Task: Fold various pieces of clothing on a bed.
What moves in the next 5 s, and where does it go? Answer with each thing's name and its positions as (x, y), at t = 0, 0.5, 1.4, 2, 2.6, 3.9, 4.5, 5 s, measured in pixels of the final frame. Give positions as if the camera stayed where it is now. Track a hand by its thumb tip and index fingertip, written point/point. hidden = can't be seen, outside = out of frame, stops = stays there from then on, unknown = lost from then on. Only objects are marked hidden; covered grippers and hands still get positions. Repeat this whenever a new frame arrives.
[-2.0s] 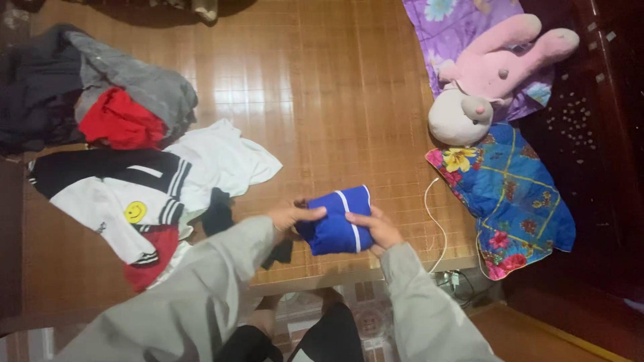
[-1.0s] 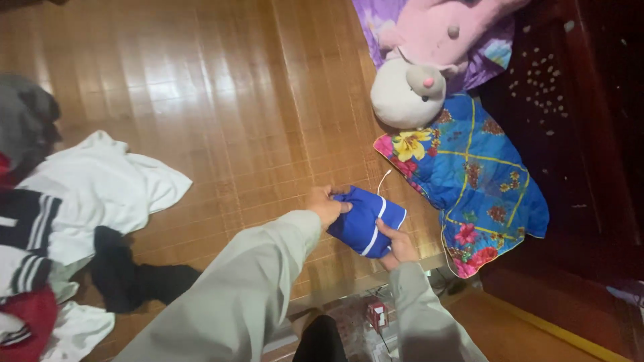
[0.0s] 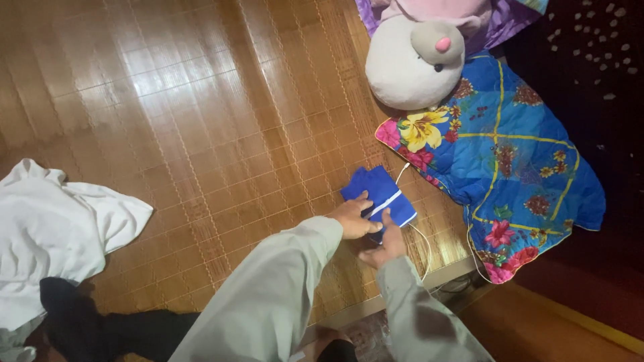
blue garment with white stripes: (379, 198) (414, 194) stops
small black garment: (106, 330) (106, 330) (106, 330) (106, 330) (106, 330) outside outside outside
left hand: (378, 228)/(367, 201) (380, 229)/(371, 203) (127, 290)/(122, 272) outside outside outside outside outside
right hand: (385, 210)/(368, 214) (411, 207)/(404, 199) (134, 358)/(170, 289) outside/(98, 320) outside outside outside outside

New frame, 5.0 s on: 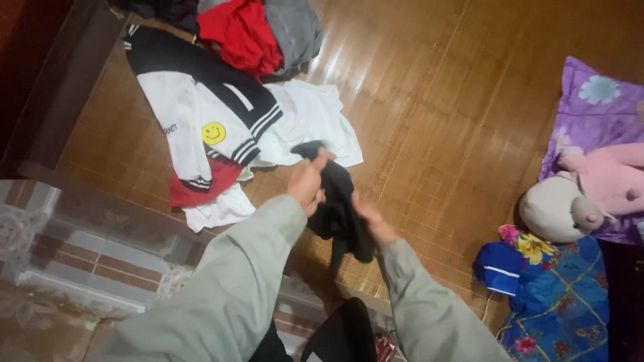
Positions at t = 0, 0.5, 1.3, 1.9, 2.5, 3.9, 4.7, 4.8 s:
small black garment: (337, 206) (370, 241) (399, 249) (392, 248) (377, 252) (385, 265) (383, 251) (388, 251)
left hand: (321, 150)/(335, 161) (350, 192)/(355, 207) (381, 260)/(390, 253) (364, 250)/(364, 239) (341, 245)/(346, 239) (384, 260)/(393, 246) (385, 246)/(388, 239) (383, 242)/(384, 236)
right hand: (356, 198)/(342, 198) (403, 233)/(398, 201) (427, 284)/(421, 248) (427, 263)/(427, 257) (422, 282)/(431, 284) (415, 281)/(415, 265) (402, 280)/(415, 253) (394, 286)/(409, 256)

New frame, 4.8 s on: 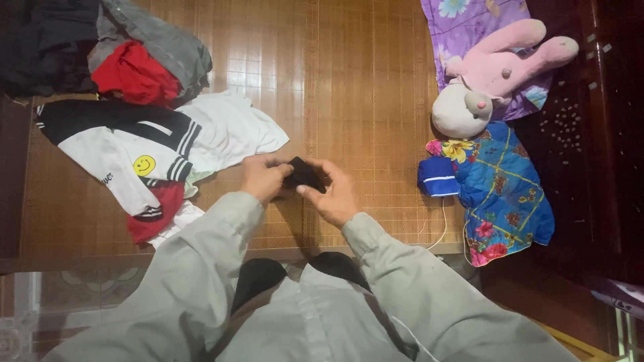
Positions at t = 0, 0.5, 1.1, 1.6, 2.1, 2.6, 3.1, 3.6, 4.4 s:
small black garment: (303, 176) (305, 177) (306, 180) (300, 176) (297, 183) (298, 168) (313, 154) (291, 193) (301, 182)
left hand: (290, 168)/(291, 164) (283, 177)/(289, 163) (285, 179)/(286, 169) (282, 171)/(277, 168) (279, 163)/(274, 164) (283, 155)/(281, 155) (306, 182)/(306, 163) (293, 156)/(291, 155) (295, 169)/(296, 169)
right hand: (300, 190)/(304, 163) (320, 186)/(318, 173) (312, 190)/(314, 184) (306, 183)/(311, 181) (303, 172)/(304, 166) (311, 161)/(308, 155) (333, 125)/(324, 120) (316, 169)/(301, 173) (321, 174)/(319, 161)

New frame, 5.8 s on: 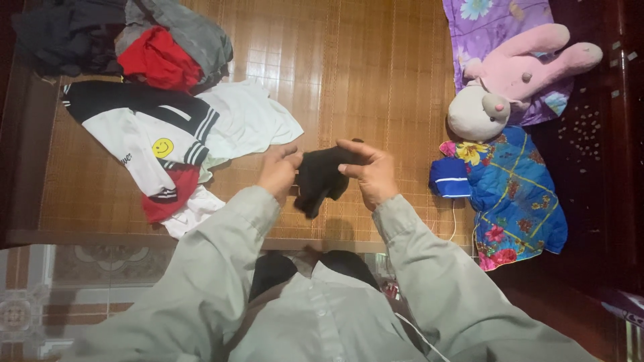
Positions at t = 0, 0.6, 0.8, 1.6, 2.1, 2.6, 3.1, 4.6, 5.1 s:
small black garment: (321, 176) (316, 169) (318, 163) (314, 174) (328, 169) (341, 172) (327, 192) (319, 181) (321, 171)
left hand: (300, 155)/(297, 146) (300, 161)/(302, 145) (293, 154)/(296, 145) (309, 152)/(306, 139) (326, 160)/(324, 153) (326, 154)/(336, 156) (331, 171)/(335, 176) (299, 142)/(309, 147) (314, 154)/(316, 151)
right hand: (340, 170)/(339, 143) (340, 155)/(340, 139) (346, 153)/(347, 139) (328, 175)/(330, 154) (342, 166)/(345, 155) (374, 123)/(367, 121) (343, 172)/(338, 154) (338, 182)/(337, 164) (348, 151)/(332, 155)

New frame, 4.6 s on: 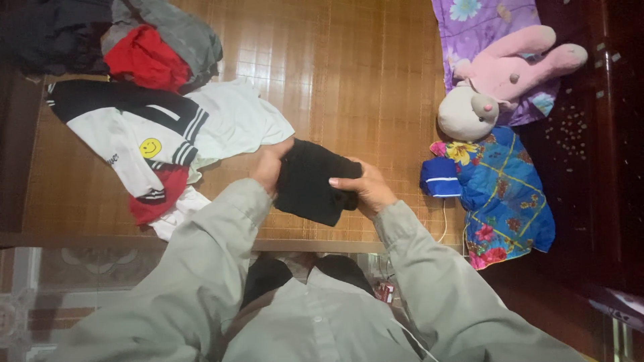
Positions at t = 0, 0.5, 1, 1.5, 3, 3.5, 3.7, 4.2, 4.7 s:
small black garment: (314, 182) (317, 171) (322, 169) (321, 175) (326, 170) (375, 162) (407, 159) (461, 157) (455, 163)
left hand: (294, 143)/(304, 148) (309, 155)/(311, 151) (297, 146)/(310, 146) (286, 139)/(311, 148) (314, 148)/(313, 155) (360, 151)/(353, 149) (394, 145)/(388, 141) (447, 144)/(447, 138) (443, 153)/(442, 144)
right hand: (333, 183)/(332, 165) (343, 152)/(327, 156) (339, 172)/(343, 150) (343, 174)/(339, 153) (339, 175)/(342, 159) (389, 169)/(389, 151) (423, 168)/(425, 151) (476, 168)/(482, 150) (466, 173)/(470, 161)

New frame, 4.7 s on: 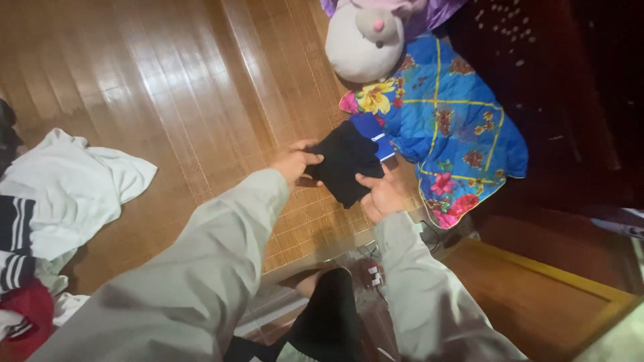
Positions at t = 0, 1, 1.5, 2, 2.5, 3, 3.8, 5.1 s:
small black garment: (345, 163) (384, 139) stops
small dark red garment: (27, 312) (27, 312) (27, 312) (27, 312) (27, 312) (27, 312) outside (171, 319)
black and white smiley jacket: (14, 241) (14, 241) (14, 241) (14, 241) (14, 241) outside outside outside
left hand: (320, 158)/(321, 142) (357, 142)/(353, 134) (362, 149)/(356, 139) (312, 162)/(309, 150) (82, 274)/(99, 265) (6, 334)/(23, 325) outside (119, 310)/(121, 302)
right hand: (357, 176)/(361, 155) (391, 160)/(397, 153) (398, 153)/(391, 150) (365, 169)/(352, 166) (157, 239)/(158, 239) (77, 284)/(91, 276) outside (106, 354)/(103, 302)

